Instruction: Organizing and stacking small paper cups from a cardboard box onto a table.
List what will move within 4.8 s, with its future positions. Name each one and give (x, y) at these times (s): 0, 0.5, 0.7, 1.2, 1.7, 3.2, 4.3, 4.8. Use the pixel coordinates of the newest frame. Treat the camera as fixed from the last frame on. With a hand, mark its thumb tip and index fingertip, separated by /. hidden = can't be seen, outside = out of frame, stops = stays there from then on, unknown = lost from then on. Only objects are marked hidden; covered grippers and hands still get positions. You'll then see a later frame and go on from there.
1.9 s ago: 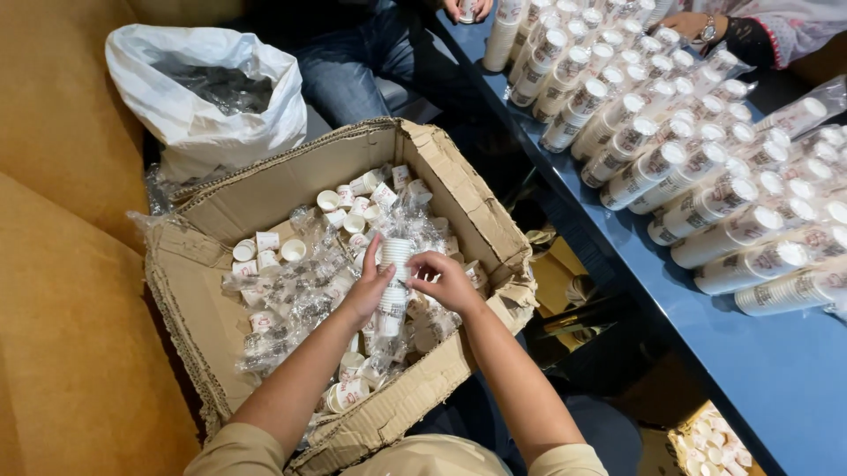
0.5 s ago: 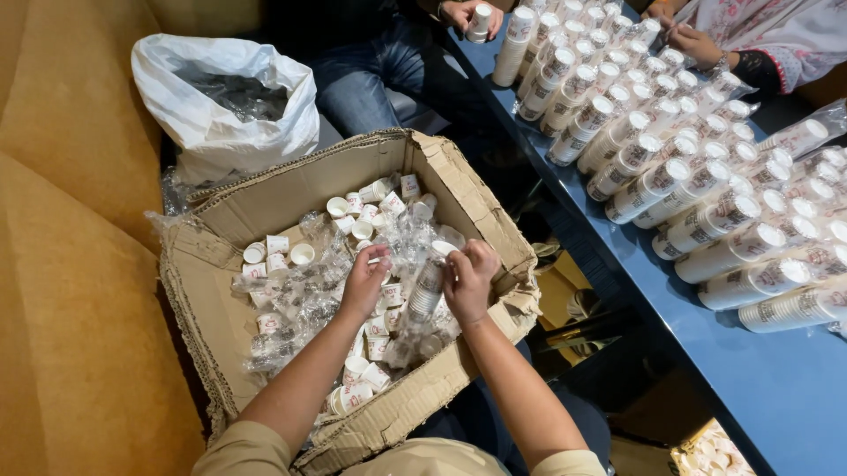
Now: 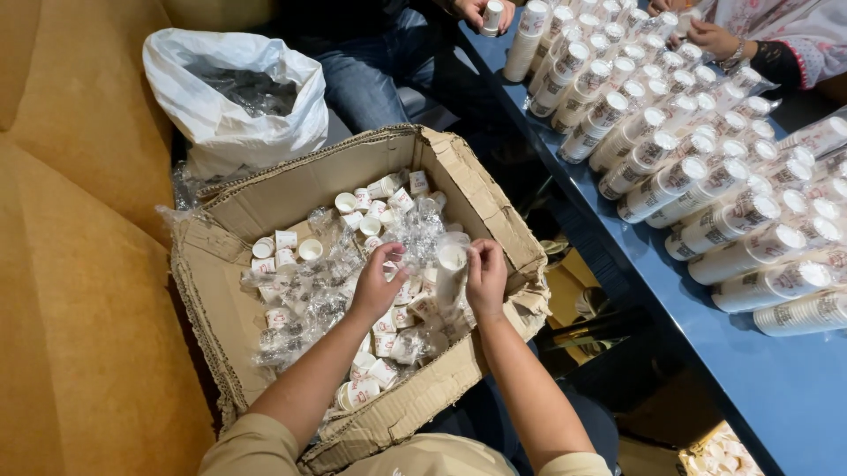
plastic-sleeved stack of paper cups: (450, 274) (435, 314) (431, 313) (420, 331) (409, 301) (581, 230) (690, 223) (690, 223)
left hand: (407, 268)/(400, 246) (435, 288)/(433, 282) (422, 274)/(423, 272) (427, 282)/(420, 259) (389, 261)/(390, 264) (400, 282)/(407, 290) (413, 321)/(419, 307) (398, 307)/(400, 303)
right hand: (470, 249)/(474, 249) (451, 256)/(455, 253) (439, 264)/(446, 246) (433, 272)/(437, 258) (427, 284)/(424, 256) (565, 223)/(594, 208) (442, 277)/(443, 276) (432, 287)/(437, 247)

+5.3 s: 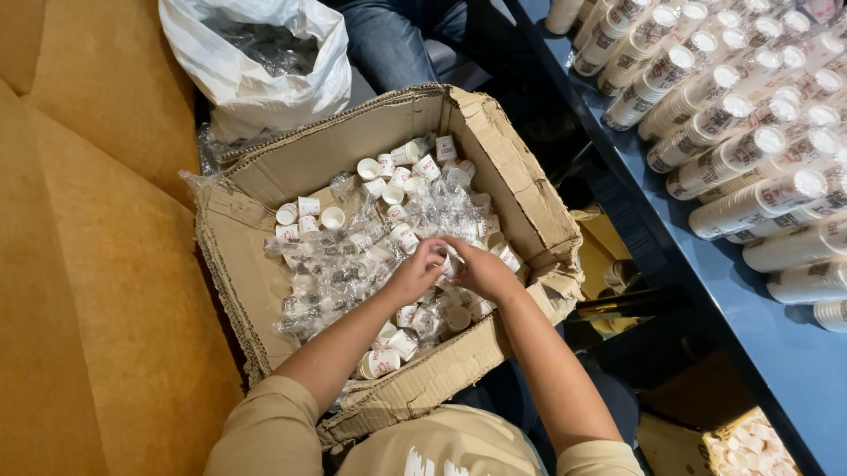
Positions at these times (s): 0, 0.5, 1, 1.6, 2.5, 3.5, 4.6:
unwrapped stack of white paper cups: (451, 263) (453, 261) (448, 262) (446, 259) (459, 255) (457, 252) (498, 228)
small printed paper cup: (405, 238) (407, 239) (416, 253) hidden hidden hidden hidden
left hand: (443, 269)/(441, 243) (407, 254)/(391, 234) (415, 266)/(408, 252) (435, 253)/(436, 251) (414, 337)/(425, 315) (420, 245)/(419, 228) (377, 226)/(365, 219)
right hand: (454, 286)/(444, 241) (448, 272)/(451, 250) (448, 277)/(449, 254) (450, 281)/(452, 236) (457, 275)/(458, 238) (461, 273)/(455, 237) (492, 239)/(516, 210)

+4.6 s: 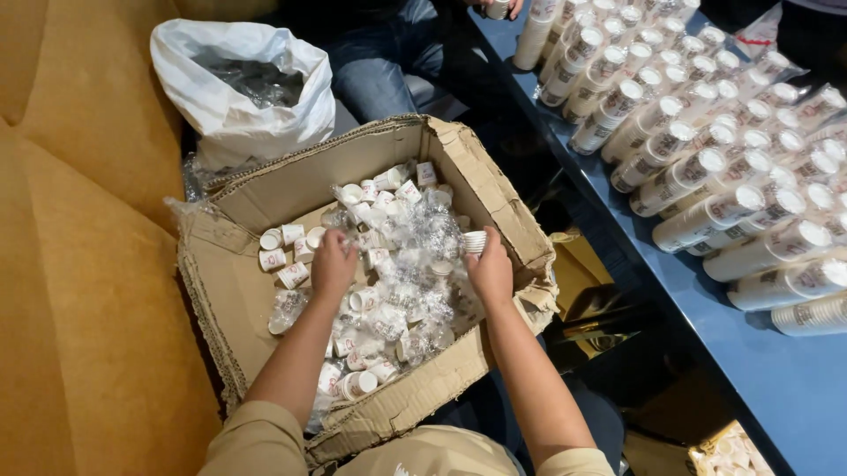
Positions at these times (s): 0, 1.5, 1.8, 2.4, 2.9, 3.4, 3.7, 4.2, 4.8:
unwrapped stack of white paper cups: (472, 243) (446, 240) (438, 247) (423, 258) (434, 248) (423, 274) (420, 281) (428, 257) (428, 266)
small printed paper cup: hidden (390, 260) (381, 233) (383, 242) hidden hidden hidden hidden hidden
small printed paper cup: hidden hidden hidden hidden hidden hidden hidden (361, 257) (386, 247)
left hand: (355, 246)/(343, 240) (376, 279)/(396, 249) (390, 248)/(372, 222) (391, 243)/(386, 229) (366, 267)/(347, 248) (398, 269)/(404, 256) (409, 275)/(409, 264) (387, 288)/(372, 261) (385, 253)/(378, 246)
right hand: (467, 255)/(488, 226) (439, 259)/(457, 223) (437, 263)/(449, 227) (427, 279)/(428, 240) (432, 271)/(444, 231) (428, 292)/(423, 243) (431, 296)/(408, 258) (434, 281)/(436, 237) (435, 287)/(431, 246)

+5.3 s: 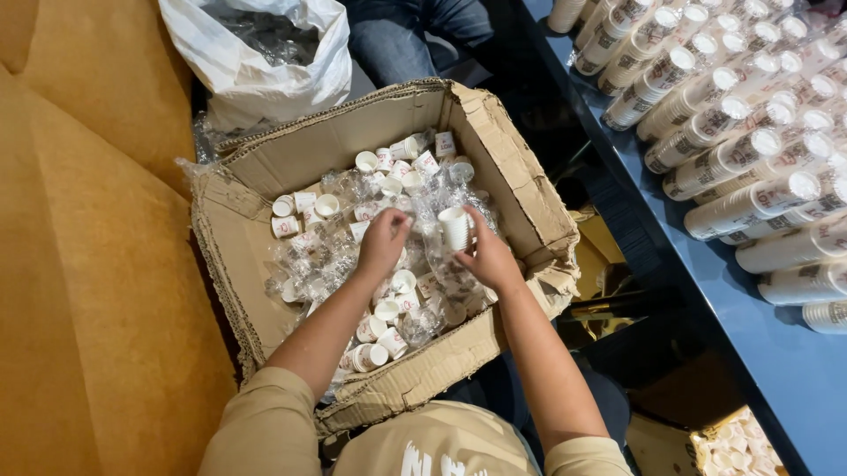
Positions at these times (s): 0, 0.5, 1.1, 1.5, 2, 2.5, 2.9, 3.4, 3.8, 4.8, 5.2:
unwrapped stack of white paper cups: (454, 229) (438, 251) (491, 208) (502, 204) (464, 224) (441, 255) (466, 229) (467, 228) (478, 220) (432, 263) (443, 256)
crumpled clear plastic wrappers: (426, 317) (426, 317) (426, 315) (417, 191) (417, 191) (417, 191) (417, 191) (417, 191) (417, 191) hidden hidden
left hand: (410, 225)/(410, 225) (401, 223)/(394, 205) (451, 281)/(454, 284) (404, 243)/(395, 215) (425, 254)/(424, 235) (431, 238)/(433, 229) (404, 315)/(418, 297) (400, 282)/(406, 274) (389, 291)/(395, 274) (419, 269)/(421, 270) (424, 242)/(431, 250)
right hand: (453, 259)/(463, 206) (447, 275)/(442, 220) (471, 231)/(511, 190) (484, 222)/(531, 190) (460, 250)/(483, 198) (452, 285)/(442, 226) (459, 255)/(480, 201) (460, 253)/(481, 200) (465, 243)/(498, 195) (451, 284)/(431, 246) (455, 284)/(444, 238)

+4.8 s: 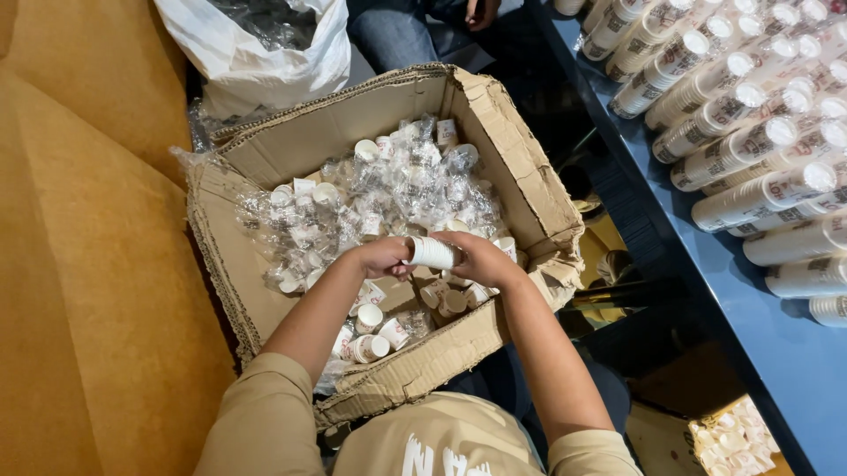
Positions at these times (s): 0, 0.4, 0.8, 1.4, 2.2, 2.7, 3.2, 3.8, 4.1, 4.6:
unwrapped stack of white paper cups: (431, 253) (443, 245) (456, 227) (452, 230) (463, 220) (438, 245) (447, 233) (452, 221) (505, 190) (527, 190)
small printed paper cup: hidden hidden (433, 295) (413, 212) hidden hidden hidden hidden hidden hidden
small printed paper cup: hidden hidden hidden (435, 297) (435, 298) (426, 232) hidden hidden hidden hidden
left hand: (418, 258)/(421, 259) (424, 231)/(430, 239) (443, 286)/(439, 289) (406, 217)/(397, 197) (441, 302)/(442, 297) (427, 233)/(430, 225) (383, 252)/(383, 244) (442, 253)/(428, 208) (412, 263)/(410, 250) (487, 274)/(517, 257)
right hand: (451, 273)/(430, 235) (455, 273)/(444, 227) (463, 259)/(467, 206) (465, 259)/(458, 212) (460, 252)/(475, 188) (459, 277)/(439, 217) (455, 268)/(455, 200) (443, 257)/(471, 187) (478, 214)/(541, 172) (506, 204)/(579, 182)

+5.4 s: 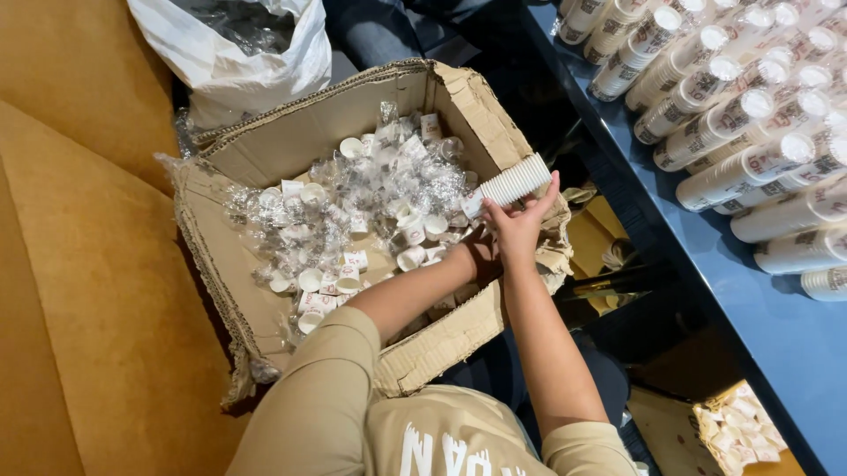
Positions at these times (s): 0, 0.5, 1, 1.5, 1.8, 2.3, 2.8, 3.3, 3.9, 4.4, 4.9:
unwrapped stack of white paper cups: (508, 186) (507, 189) (504, 190) (507, 191) (507, 191) (456, 206) (419, 235) (468, 198) (514, 199) (475, 208) (449, 214)
small printed paper cup: hidden hidden hidden hidden (452, 240) (396, 214) (404, 225) hidden hidden hidden hidden
small printed paper cup: hidden hidden hidden hidden hidden hidden hidden hidden (436, 210) (426, 234) hidden
left hand: (498, 271)/(507, 257) (483, 274)/(487, 263) (456, 228)/(456, 221) (478, 223)/(476, 209) (446, 234)/(451, 228) (384, 218)/(389, 204) (388, 218)/(395, 209) (415, 203)/(419, 196) (441, 215)/(438, 201) (439, 256)/(429, 212) (443, 247)/(432, 204)
right hand: (487, 203)/(556, 172) (487, 207)/(554, 175) (485, 207)/(551, 174) (486, 208)/(554, 176) (486, 207)/(555, 176) (451, 236)/(484, 174) (447, 262)/(422, 217) (449, 234)/(488, 176) (483, 216)/(571, 193) (448, 237)/(525, 194) (448, 240)/(486, 191)

